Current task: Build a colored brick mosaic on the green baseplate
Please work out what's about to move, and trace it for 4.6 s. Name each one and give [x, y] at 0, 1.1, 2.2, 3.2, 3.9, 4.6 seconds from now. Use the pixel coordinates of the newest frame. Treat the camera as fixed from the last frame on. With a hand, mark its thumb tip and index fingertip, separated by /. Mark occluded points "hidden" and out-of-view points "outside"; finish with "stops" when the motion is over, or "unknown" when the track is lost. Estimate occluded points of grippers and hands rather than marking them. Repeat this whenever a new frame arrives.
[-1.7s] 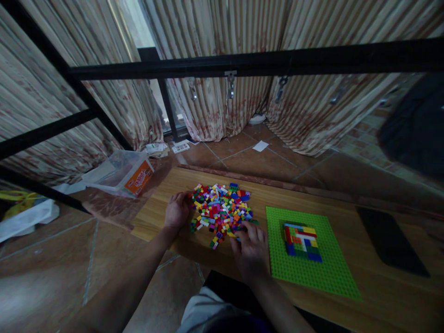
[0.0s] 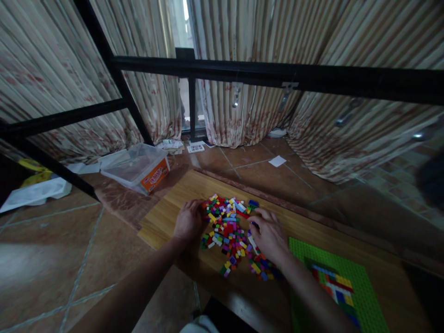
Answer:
light blue brick: [232, 219] [231, 220] [373, 304] [358, 297] [354, 291] [349, 289]
right hand: [253, 223]/[247, 222] [239, 222]/[235, 223] [391, 322]/[374, 310] [360, 311]/[354, 301] [360, 300]/[351, 287] [353, 296]/[346, 284]

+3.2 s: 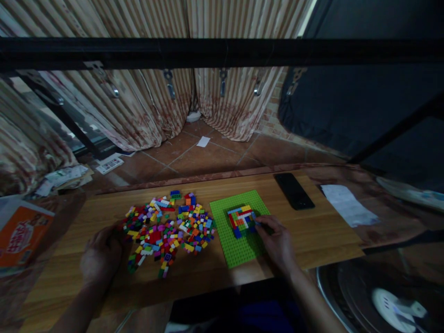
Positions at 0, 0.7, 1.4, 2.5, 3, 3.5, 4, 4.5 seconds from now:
green baseplate with brick mosaic: [243, 228] [243, 228] [242, 227] [240, 227] [241, 228] [242, 228] [251, 215] [249, 215]
light blue brick: [255, 217] [253, 215] [251, 216] [250, 215] [248, 215] [251, 215] [260, 208] [258, 209]
right hand: [257, 225]/[254, 222] [255, 219]/[252, 213] [253, 219]/[250, 213] [249, 214]/[249, 210] [249, 216]/[248, 210] [252, 217]/[251, 213] [259, 212]/[260, 208] [257, 211]/[260, 207]

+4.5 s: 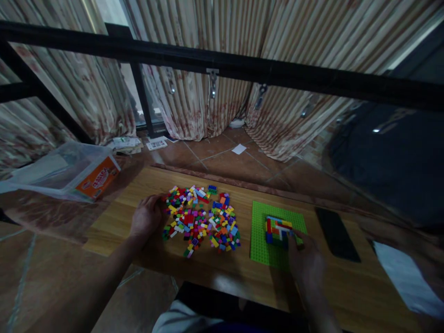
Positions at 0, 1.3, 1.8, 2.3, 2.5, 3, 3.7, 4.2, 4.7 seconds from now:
long red brick: hidden [204, 202] [258, 239] [287, 243] [284, 242] [285, 242] [287, 243] [284, 243] [283, 242]
right hand: [293, 235]/[294, 232] [207, 204]/[206, 206] [266, 245]/[261, 243] [298, 247]/[291, 245] [294, 245]/[288, 244] [296, 248]/[288, 244] [305, 242]/[302, 236] [286, 237]/[292, 231] [285, 238]/[292, 232]

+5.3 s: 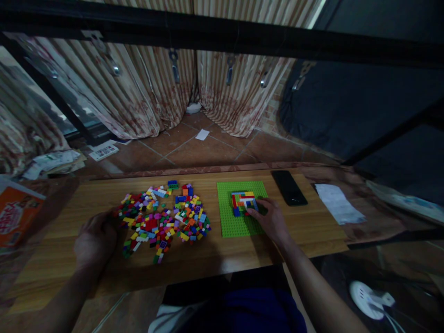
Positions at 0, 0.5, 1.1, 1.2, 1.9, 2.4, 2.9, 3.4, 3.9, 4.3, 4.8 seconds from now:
left hand: [109, 220]/[112, 213] [109, 221]/[112, 213] [109, 220]/[112, 213] [109, 220]/[113, 213] [106, 218]/[112, 218] [144, 208]/[145, 203] [244, 213]/[246, 212] [244, 213]/[246, 214] [244, 213]/[245, 217] [243, 214]/[244, 215] [245, 215]/[248, 208]
right hand: [247, 208]/[254, 202] [247, 208]/[253, 202] [247, 208]/[253, 202] [247, 208]/[252, 202] [245, 206]/[252, 200] [246, 206]/[252, 200] [246, 206]/[253, 199] [259, 205]/[257, 202] stops

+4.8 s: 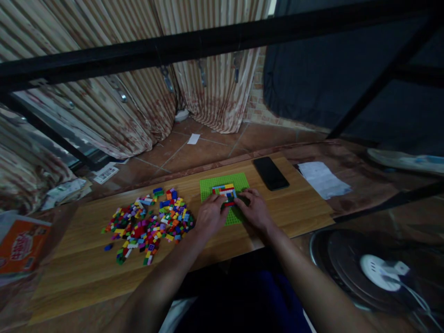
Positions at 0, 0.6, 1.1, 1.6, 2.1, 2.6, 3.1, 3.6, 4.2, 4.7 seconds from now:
left hand: [226, 208]/[228, 202] [228, 205]/[230, 210] [229, 206]/[230, 209] [226, 208]/[229, 203] [226, 206]/[228, 211] [226, 205]/[229, 209] [217, 216]/[222, 202] [216, 213]/[216, 197] stops
right hand: [235, 199]/[236, 196] [234, 200]/[236, 196] [234, 200]/[236, 197] [234, 204]/[230, 203] [234, 203]/[230, 207] [233, 202]/[229, 206] [250, 198]/[246, 196] [241, 193]/[240, 196] [242, 192]/[240, 189] [237, 194]/[236, 191]

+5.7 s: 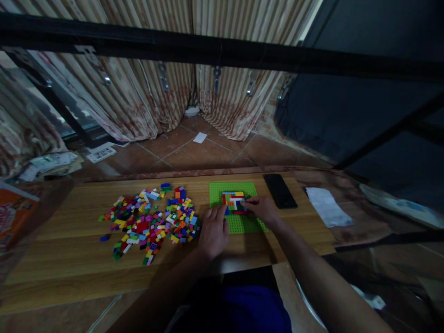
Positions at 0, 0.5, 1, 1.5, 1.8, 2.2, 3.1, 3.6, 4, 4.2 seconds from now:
left hand: [225, 221]/[227, 207] [224, 222]/[228, 207] [224, 222]/[228, 207] [224, 221]/[228, 207] [224, 221]/[228, 207] [224, 223]/[229, 207] [173, 252]/[179, 238] [186, 247]/[195, 240] [184, 246]/[193, 239] [183, 246]/[191, 239]
right hand: [241, 204]/[242, 205] [239, 198]/[242, 204] [240, 196]/[243, 204] [248, 194]/[245, 196] [228, 212]/[230, 195] [225, 219]/[229, 197] [252, 225]/[256, 209] [245, 224]/[250, 212] [246, 225]/[249, 214] [247, 227]/[248, 216]

